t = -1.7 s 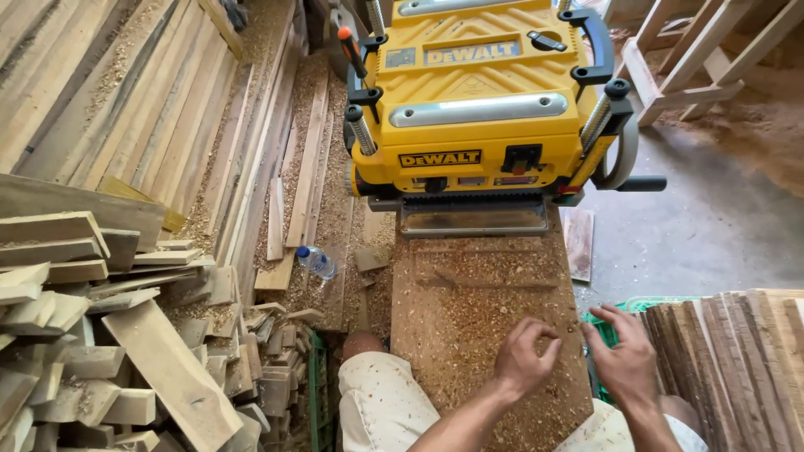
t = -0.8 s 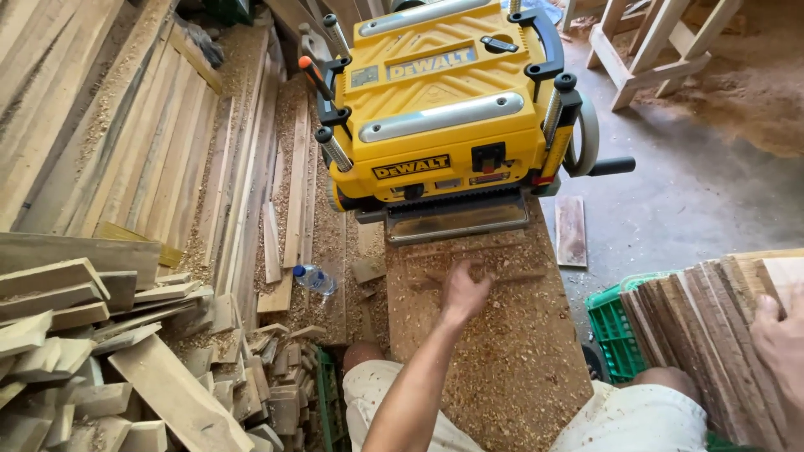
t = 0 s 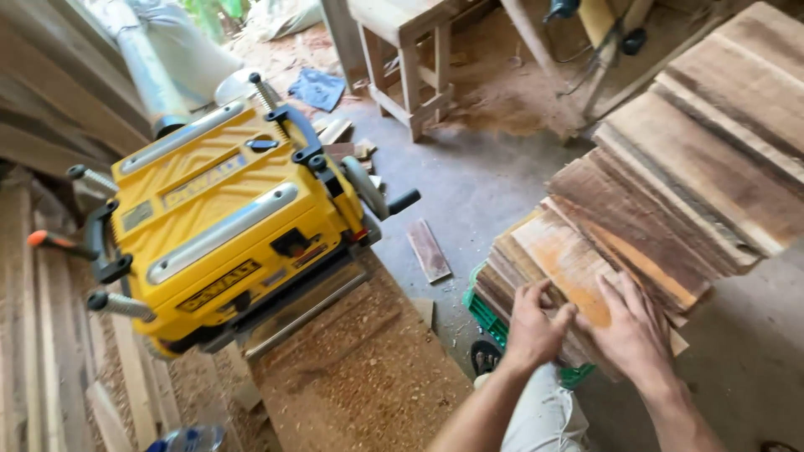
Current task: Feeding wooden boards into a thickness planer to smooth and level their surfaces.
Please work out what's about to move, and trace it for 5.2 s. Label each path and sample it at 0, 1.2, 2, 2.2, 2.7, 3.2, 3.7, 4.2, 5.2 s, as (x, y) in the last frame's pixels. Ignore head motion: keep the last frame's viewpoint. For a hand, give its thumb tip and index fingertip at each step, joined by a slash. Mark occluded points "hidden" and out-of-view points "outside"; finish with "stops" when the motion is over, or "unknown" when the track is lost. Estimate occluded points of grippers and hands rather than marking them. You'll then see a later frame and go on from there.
orange board with pale worn end: (575, 270) (530, 315) (319, 321) (275, 356) (323, 323) (320, 315) (317, 316) (314, 308) (321, 300)
left hand: (571, 307)/(549, 279) (560, 343)/(527, 320) (348, 358)/(340, 347) (316, 397)/(304, 386) (354, 357)/(343, 347) (343, 343)/(332, 334) (355, 367)/(340, 353) (331, 354)/(329, 338) (356, 331)/(344, 318)
right hand: (574, 318)/(602, 275) (563, 365)/(583, 317) (342, 362)/(360, 327) (309, 380)/(328, 360) (348, 371)/(364, 326) (343, 359)/(348, 322) (377, 349)/(371, 331) (368, 332)/(360, 321) (374, 324)/(366, 315)

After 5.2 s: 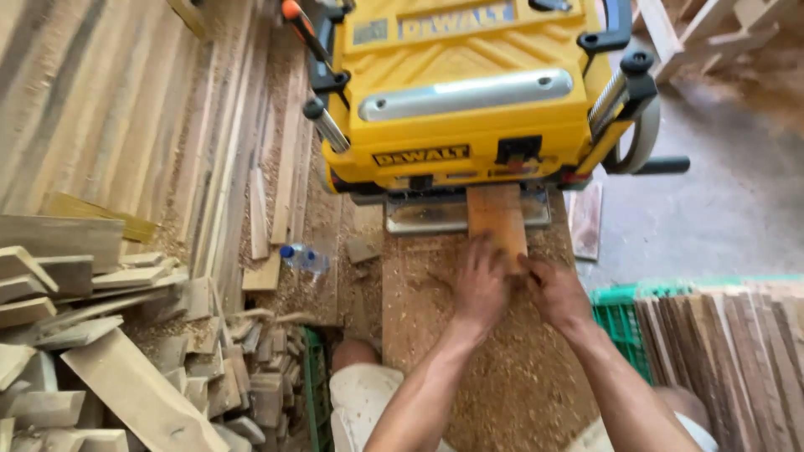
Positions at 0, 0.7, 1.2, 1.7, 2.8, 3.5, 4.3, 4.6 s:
orange board with pale worn end: (496, 223) (487, 210) (487, 210) (487, 210) (493, 217) (494, 200) hidden hidden
grey planer handwheel with black crank handle: (641, 142) (618, 131) (638, 114) (647, 112) (639, 141) stops
left hand: (509, 275)/(506, 255) (611, 174)/(606, 93) (566, 154)/(596, 104) (555, 148)/(593, 102) (491, 260)/(477, 231) (479, 223)/(470, 213) (477, 205)/(471, 209) (486, 251)/(473, 232)
right hand: (523, 276)/(519, 261) (628, 169)/(626, 163) (659, 65)/(653, 74) (659, 144)/(671, 135) (507, 257)/(510, 237) (511, 224)/(532, 218) (511, 218)/(527, 218) (520, 254)/(524, 234)

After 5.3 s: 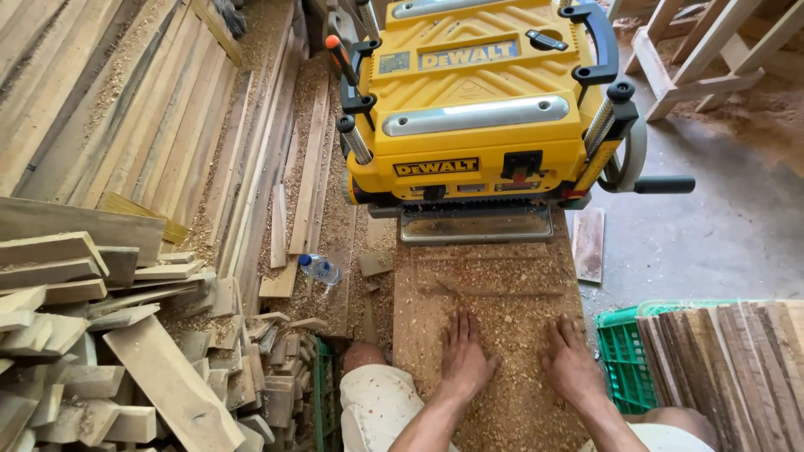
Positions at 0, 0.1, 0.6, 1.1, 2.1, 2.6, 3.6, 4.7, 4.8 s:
dark brown board with orange patch: hidden hidden hidden hidden outside outside outside (573, 311) (559, 312)
left hand: (500, 353)/(469, 311) (501, 351)/(470, 312) (508, 353)/(473, 315) (513, 355)/(474, 339) (514, 355)/(496, 327) outside outside (587, 330)/(573, 293) (553, 275)/(532, 254)
right hand: (541, 348)/(551, 321) (542, 351)/(551, 320) (525, 355)/(552, 318) (521, 358)/(552, 314) (541, 351)/(542, 335) outside outside (584, 355)/(587, 331) (584, 358)/(580, 338)

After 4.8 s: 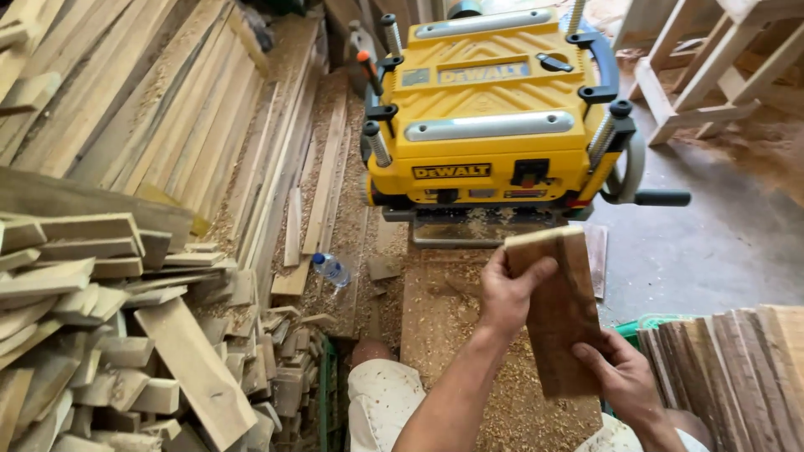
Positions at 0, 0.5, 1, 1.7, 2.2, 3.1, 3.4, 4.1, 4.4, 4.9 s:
dark brown board with orange patch: (558, 311) (523, 273) (479, 266) (478, 253) (479, 239) hidden hidden hidden hidden hidden
left hand: (551, 262)/(533, 247) (505, 303)/(488, 285) (473, 295)/(455, 278) (465, 299)/(454, 272) (464, 265)/(452, 247) (436, 188)/(423, 166) (466, 181)/(460, 152) (467, 191)/(462, 155) (459, 192)/(461, 154) (444, 192)/(462, 156)
right hand: (580, 348)/(577, 332) (512, 283)/(536, 267) (467, 270)/(485, 255) (485, 295)/(487, 271) (481, 267)/(488, 245) (522, 184)/(539, 156) (526, 163)/(536, 132) (544, 176)/(538, 140) (559, 185)/(539, 140) (542, 190)/(539, 140)

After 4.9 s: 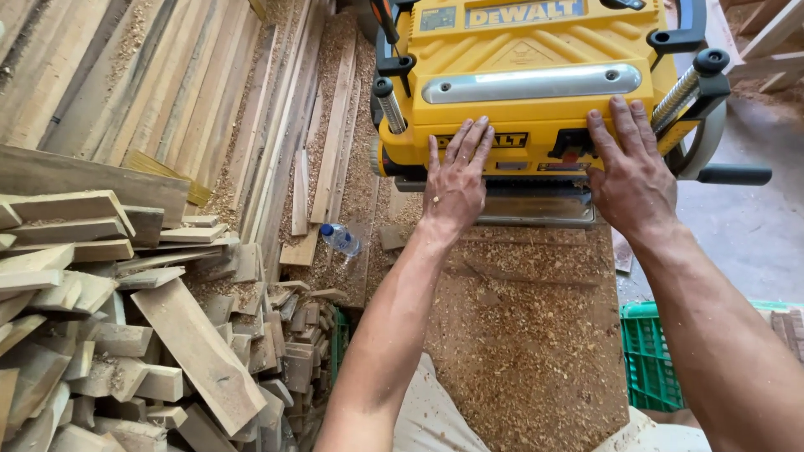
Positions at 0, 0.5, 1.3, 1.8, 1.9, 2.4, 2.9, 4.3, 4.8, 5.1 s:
reddish-orange board with dark face: hidden hidden outside outside outside outside (764, 336) (489, 241) (492, 213) (492, 206)
left hand: (469, 170)/(493, 127) (471, 175)/(492, 126) (758, 400)/(779, 362) outside outside outside (712, 394)/(694, 340) (483, 302)/(469, 261) (487, 251)/(475, 219) (484, 236)/(473, 208)
right hand: (589, 171)/(593, 110) (606, 168)/(595, 109) outside outside outside outside (746, 424)/(738, 379) (510, 301)/(513, 276) (510, 252)/(510, 225) (511, 239)/(514, 217)

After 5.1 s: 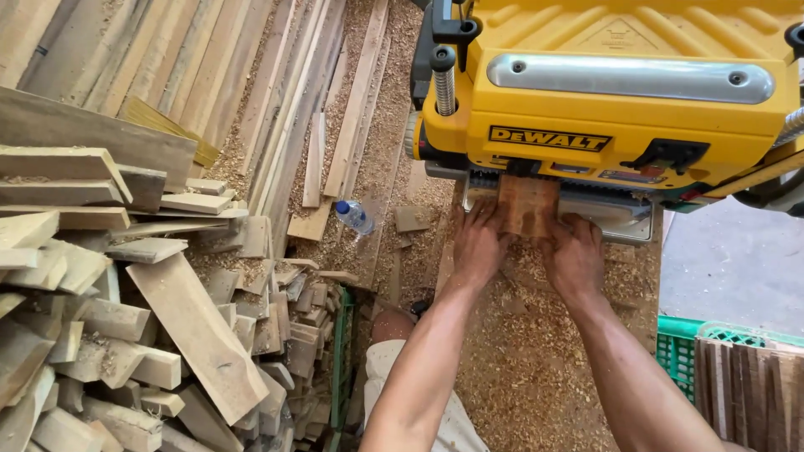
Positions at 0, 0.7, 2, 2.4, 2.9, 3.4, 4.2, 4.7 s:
reddish-orange board with dark face: (528, 206) (522, 190) hidden hidden hidden hidden hidden hidden
left hand: (513, 238)/(505, 205) (513, 225)/(497, 195) (512, 264)/(511, 225) (515, 265)/(512, 224) (514, 263)/(511, 224) (516, 264)/(511, 224) (715, 416)/(733, 381) outside
right hand: (540, 243)/(547, 220) (542, 233)/(551, 207) (565, 270)/(565, 223) (565, 270)/(566, 224) (563, 271)/(565, 223) (562, 271)/(565, 223) outside outside

